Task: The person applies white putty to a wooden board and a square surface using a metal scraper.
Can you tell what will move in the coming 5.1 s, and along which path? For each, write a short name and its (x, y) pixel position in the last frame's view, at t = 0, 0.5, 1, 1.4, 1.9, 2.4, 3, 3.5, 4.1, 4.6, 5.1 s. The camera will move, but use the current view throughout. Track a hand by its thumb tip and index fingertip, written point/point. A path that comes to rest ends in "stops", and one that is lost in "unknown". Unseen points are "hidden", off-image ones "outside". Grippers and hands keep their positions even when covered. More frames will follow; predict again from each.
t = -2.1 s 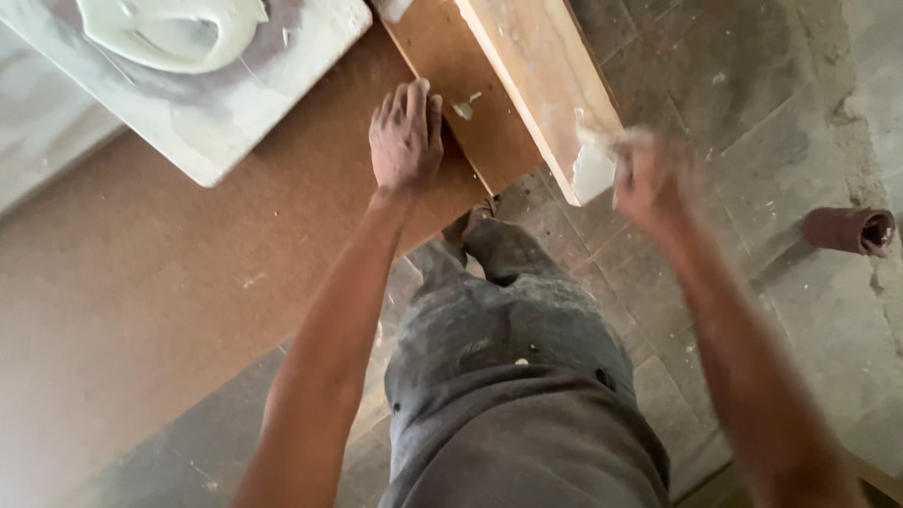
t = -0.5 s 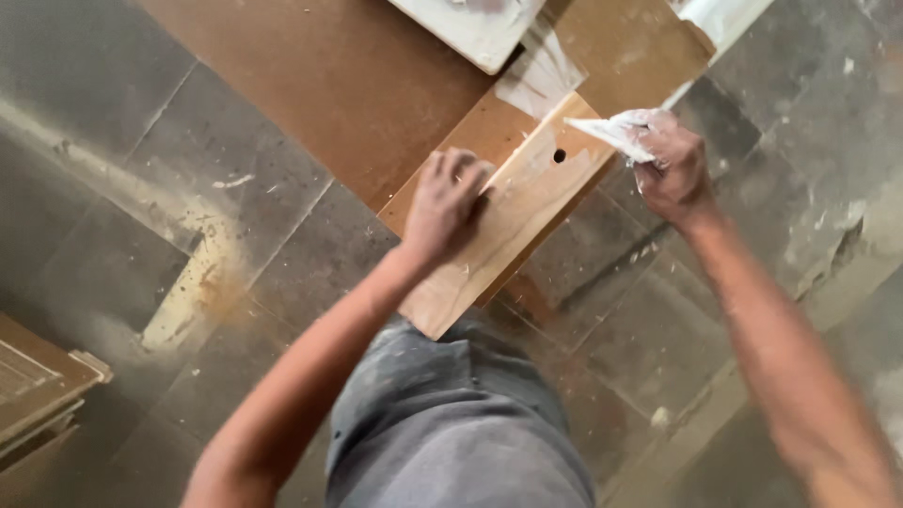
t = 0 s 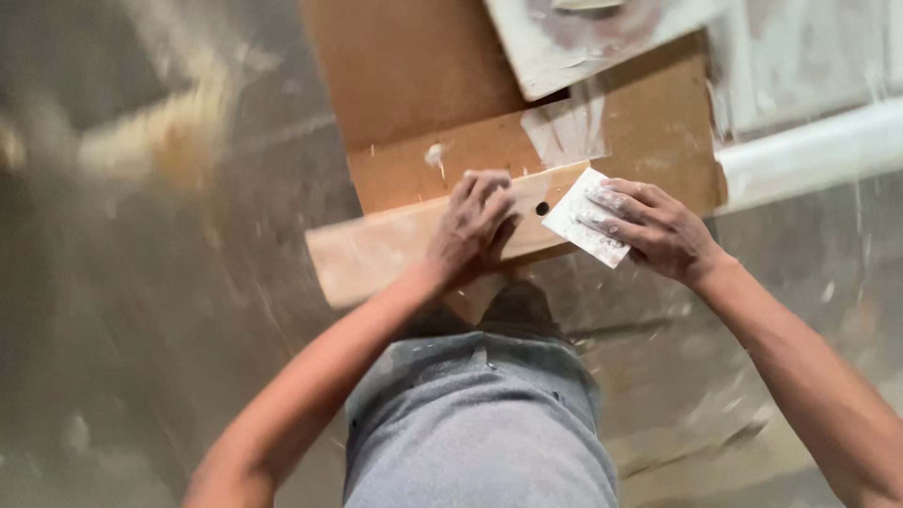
metal putty scraper: (590, 216) (591, 193) (595, 220) (583, 156) (578, 146) (587, 171) (596, 206) (602, 179) (605, 192) (588, 58) (556, 117)
left hand: (518, 219)/(512, 201) (515, 218)/(504, 205) (511, 206)/(499, 196) (520, 202)/(509, 192) (526, 208)/(515, 192) (533, 212)/(523, 195) (532, 204)/(521, 192) (549, 206)/(540, 189) (544, 201)/(534, 188) (535, 212)/(526, 195) (530, 211)/(521, 195)
right hand: (617, 240)/(594, 217) (615, 189)/(583, 190) (623, 215)/(596, 213) (606, 153)/(572, 165) (593, 140)/(564, 159) (600, 177)/(571, 178) (614, 199)/(582, 202) (629, 171)/(595, 170) (637, 171)/(594, 187) (604, 28)/(600, 51) (575, 98)/(547, 129)

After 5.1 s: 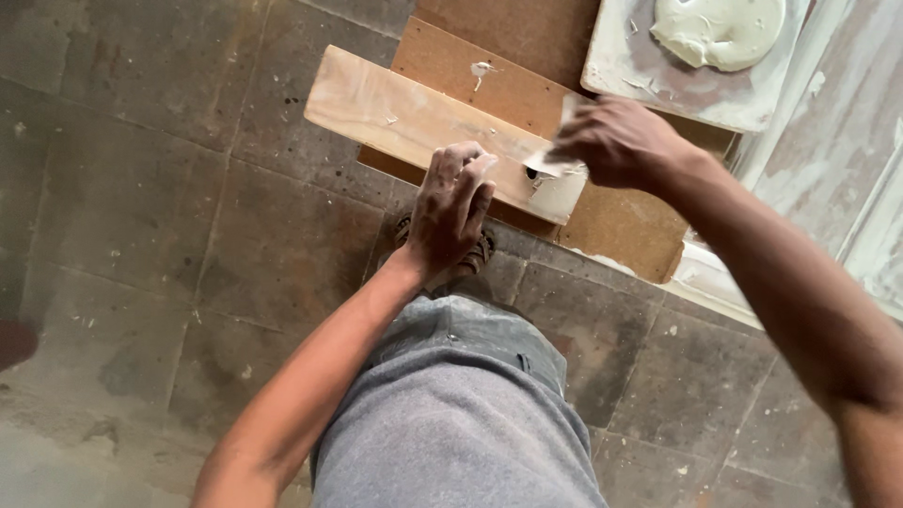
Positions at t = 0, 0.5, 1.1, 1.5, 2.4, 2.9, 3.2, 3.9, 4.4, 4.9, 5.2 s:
metal putty scraper: (562, 148) (526, 222) (508, 134) (351, 85) (545, 167) (570, 257) (605, 243) (594, 241) (642, 245) (591, 190) (590, 222)
left hand: (488, 180)/(491, 157) (483, 174)/(484, 153) (365, 151)/(367, 131) (253, 109)/(260, 93) (366, 125)/(371, 107) (435, 147)/(442, 131) (501, 171)/(509, 156) (537, 178)/(546, 163) (555, 168)/(565, 154) (589, 176)/(597, 159) (601, 171)/(609, 156)
right hand: (586, 142)/(548, 155) (541, 245)/(520, 219) (514, 167)/(510, 157) (364, 114)/(362, 124) (573, 190)/(548, 171) (575, 282)/(562, 256) (614, 249)/(611, 237) (604, 249)/(584, 234) (639, 265)/(627, 245) (588, 193)/(580, 191) (589, 224)/(581, 222)

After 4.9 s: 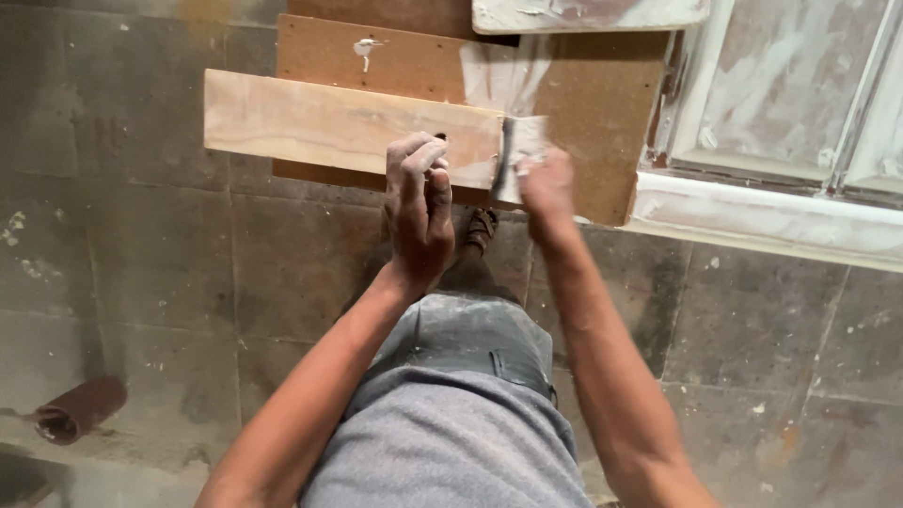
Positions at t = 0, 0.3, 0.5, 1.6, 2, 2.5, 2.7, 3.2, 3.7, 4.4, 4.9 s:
metal putty scraper: (522, 158) (532, 192) (526, 177) (539, 160) (563, 173) (528, 168) (526, 155) (565, 192) outside (644, 12) outside
left hand: (440, 168)/(445, 146) (462, 155)/(466, 136) (472, 152)/(475, 133) (446, 159)/(454, 144) (448, 153)/(458, 138) (454, 154)/(461, 139) (453, 152)/(461, 136) (453, 153)/(459, 138) (443, 107)/(442, 74) outside (452, 11)/outside
right hand: (519, 163)/(511, 162) (531, 195)/(522, 196) (533, 172)/(527, 172) (539, 156)/(531, 156) (568, 164)/(558, 159) (526, 164)/(520, 161) (527, 149)/(521, 148) (578, 195)/(570, 181) outside (660, 28)/(639, 25) (621, 0)/outside

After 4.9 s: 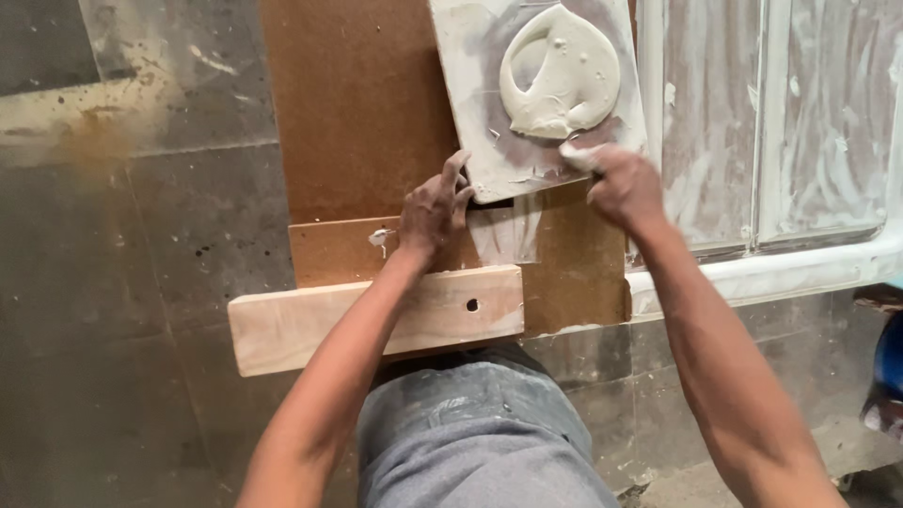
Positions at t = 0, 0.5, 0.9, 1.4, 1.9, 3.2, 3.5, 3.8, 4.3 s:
metal putty scraper: (583, 157) (472, 40) (451, 68) (654, 166) (685, 140) (538, 181) (518, 187) (579, 151) (601, 155)
left hand: (469, 190)/(465, 150) (465, 203)/(465, 159) (459, 198)/(465, 153) (483, 191)/(462, 147) (488, 194)/(469, 148) (483, 193)/(471, 150) (479, 192)/(472, 149) (476, 192)/(469, 150) (486, 188)/(473, 144)
right hand: (608, 173)/(580, 155) (481, 50)/(486, 24) (465, 101)/(469, 99) (658, 161)/(663, 155) (691, 141)/(685, 142) (571, 188)/(557, 194) (561, 186)/(535, 180) (602, 153)/(590, 136) (625, 164)/(607, 152)

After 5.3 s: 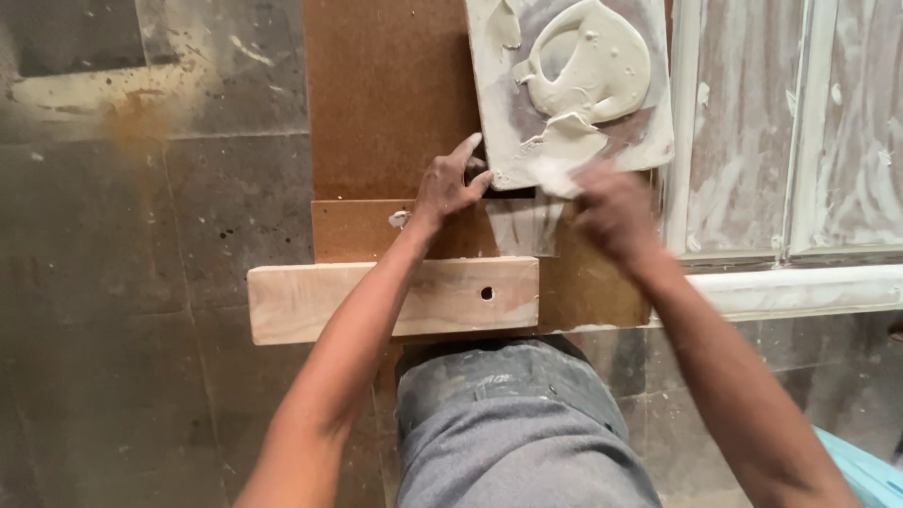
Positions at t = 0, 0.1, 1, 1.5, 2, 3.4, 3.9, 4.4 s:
metal putty scraper: (556, 176) (625, 141) (539, 197) (544, 179) (598, 277) (475, 309) (479, 291) (512, 293)
left hand: (490, 175)/(478, 132) (489, 174)/(479, 131) (488, 172)/(476, 128) (484, 173)/(476, 130) (496, 197)/(497, 190) (464, 185)/(488, 189) (474, 181)/(492, 185) (477, 260)/(500, 254)
right hand: (594, 188)/(574, 177) (638, 156)/(620, 144) (573, 207)/(544, 191) (583, 202)/(556, 178) (603, 291)/(613, 260) (478, 310)/(471, 309) (484, 293)/(476, 290) (510, 298)/(514, 285)

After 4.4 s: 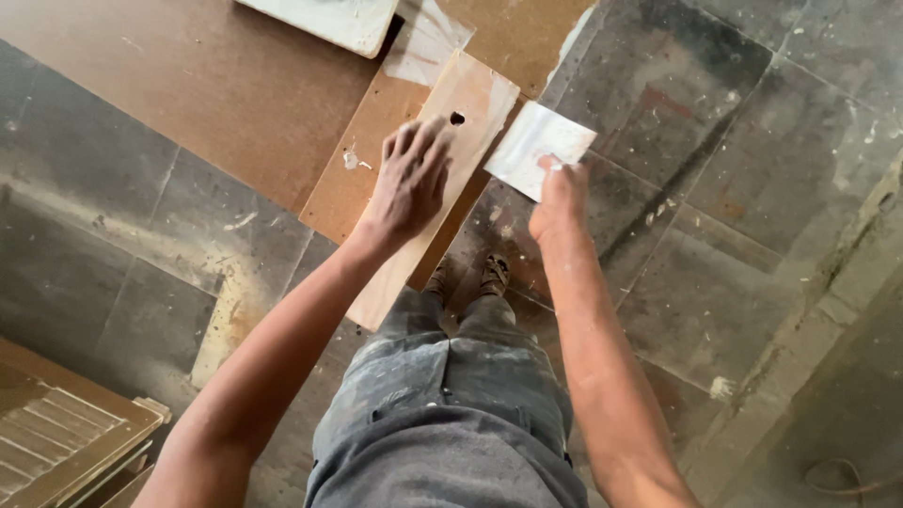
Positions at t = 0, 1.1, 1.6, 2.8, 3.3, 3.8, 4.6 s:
metal putty scraper: (539, 151) (531, 146) (529, 173) (529, 84) (485, 203) (494, 195) (481, 195)
left hand: (446, 164)/(451, 137) (450, 173)/(449, 154) (429, 163)/(432, 139) (414, 158)/(412, 132) (409, 152)/(405, 127) (406, 154)/(404, 132) (409, 158)/(403, 137)
right hand: (538, 155)/(536, 143) (528, 143)/(537, 145) (524, 169)/(537, 175) (561, 88)/(525, 92) (482, 207)/(478, 210) (490, 201)/(492, 197) (481, 192)/(490, 199)

